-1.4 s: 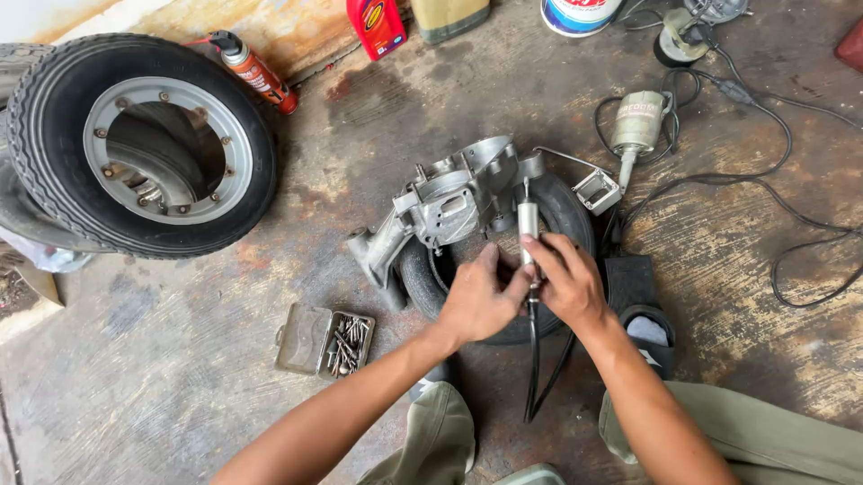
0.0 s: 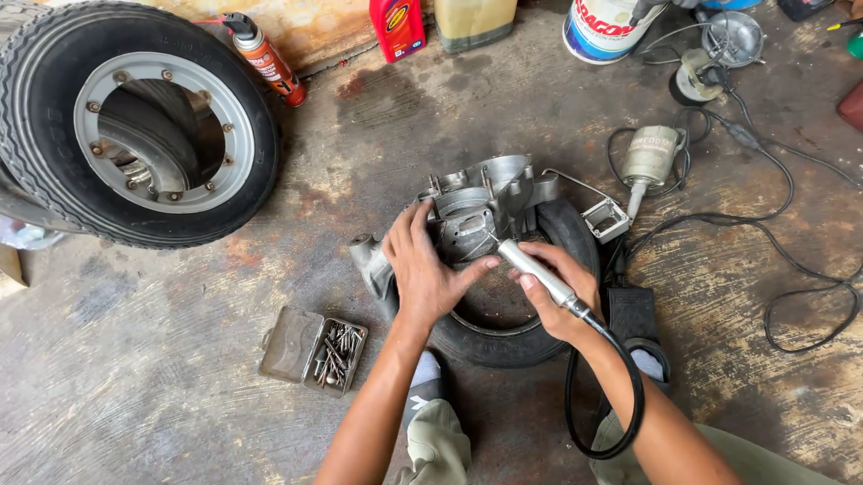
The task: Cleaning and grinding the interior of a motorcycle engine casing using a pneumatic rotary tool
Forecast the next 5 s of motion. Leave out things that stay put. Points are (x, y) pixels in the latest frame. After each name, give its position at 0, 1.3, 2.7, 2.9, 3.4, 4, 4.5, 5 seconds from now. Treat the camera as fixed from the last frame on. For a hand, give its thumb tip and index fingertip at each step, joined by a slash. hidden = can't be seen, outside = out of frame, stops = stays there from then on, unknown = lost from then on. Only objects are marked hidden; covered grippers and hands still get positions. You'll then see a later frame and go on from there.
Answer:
silver rotary tool handpiece: (537, 273) (549, 215) (522, 275) (522, 272) (521, 269) (528, 264) (529, 260) (529, 256)
left hand: (500, 263)/(432, 200) (388, 212)/(433, 229) (504, 270)/(432, 205) (504, 267)/(433, 206) (505, 262)/(436, 210) (506, 261)/(433, 214) (503, 255)/(426, 215) (502, 253)/(426, 215)
right hand: (525, 273)/(523, 246) (522, 221)/(533, 188) (501, 274)/(520, 246) (505, 267)/(515, 241) (504, 264)/(511, 237) (511, 260)/(512, 234) (513, 256)/(512, 234) (514, 252)/(510, 231)

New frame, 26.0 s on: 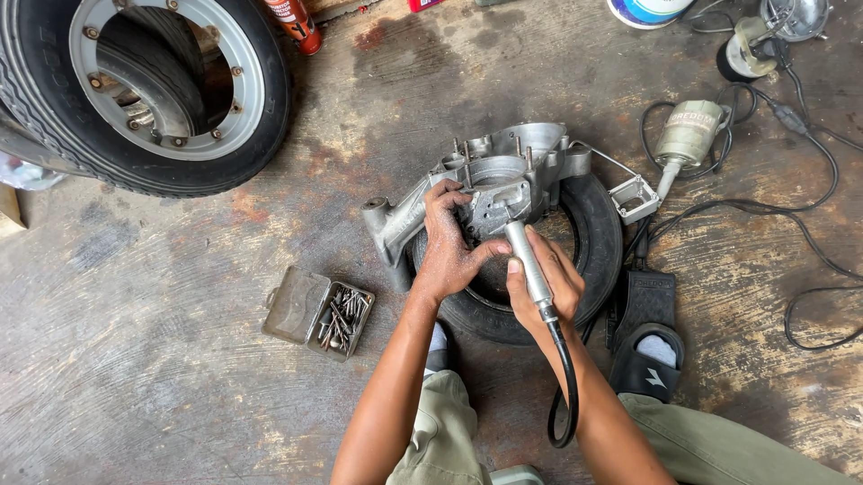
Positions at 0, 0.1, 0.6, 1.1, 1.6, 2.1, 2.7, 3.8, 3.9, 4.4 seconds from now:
silver rotary tool handpiece: (530, 263) (530, 263) (528, 262) (528, 262) (530, 262) (528, 262) (549, 283) (562, 263) (566, 261) (546, 275)
right hand: (514, 259)/(527, 230) (514, 259)/(526, 229) (514, 259)/(525, 230) (514, 260)/(526, 227) (515, 260)/(526, 227) (513, 259)/(523, 227) (535, 279)/(556, 239) (566, 260)/(568, 243) (573, 254)/(574, 235) (544, 259)/(536, 247)

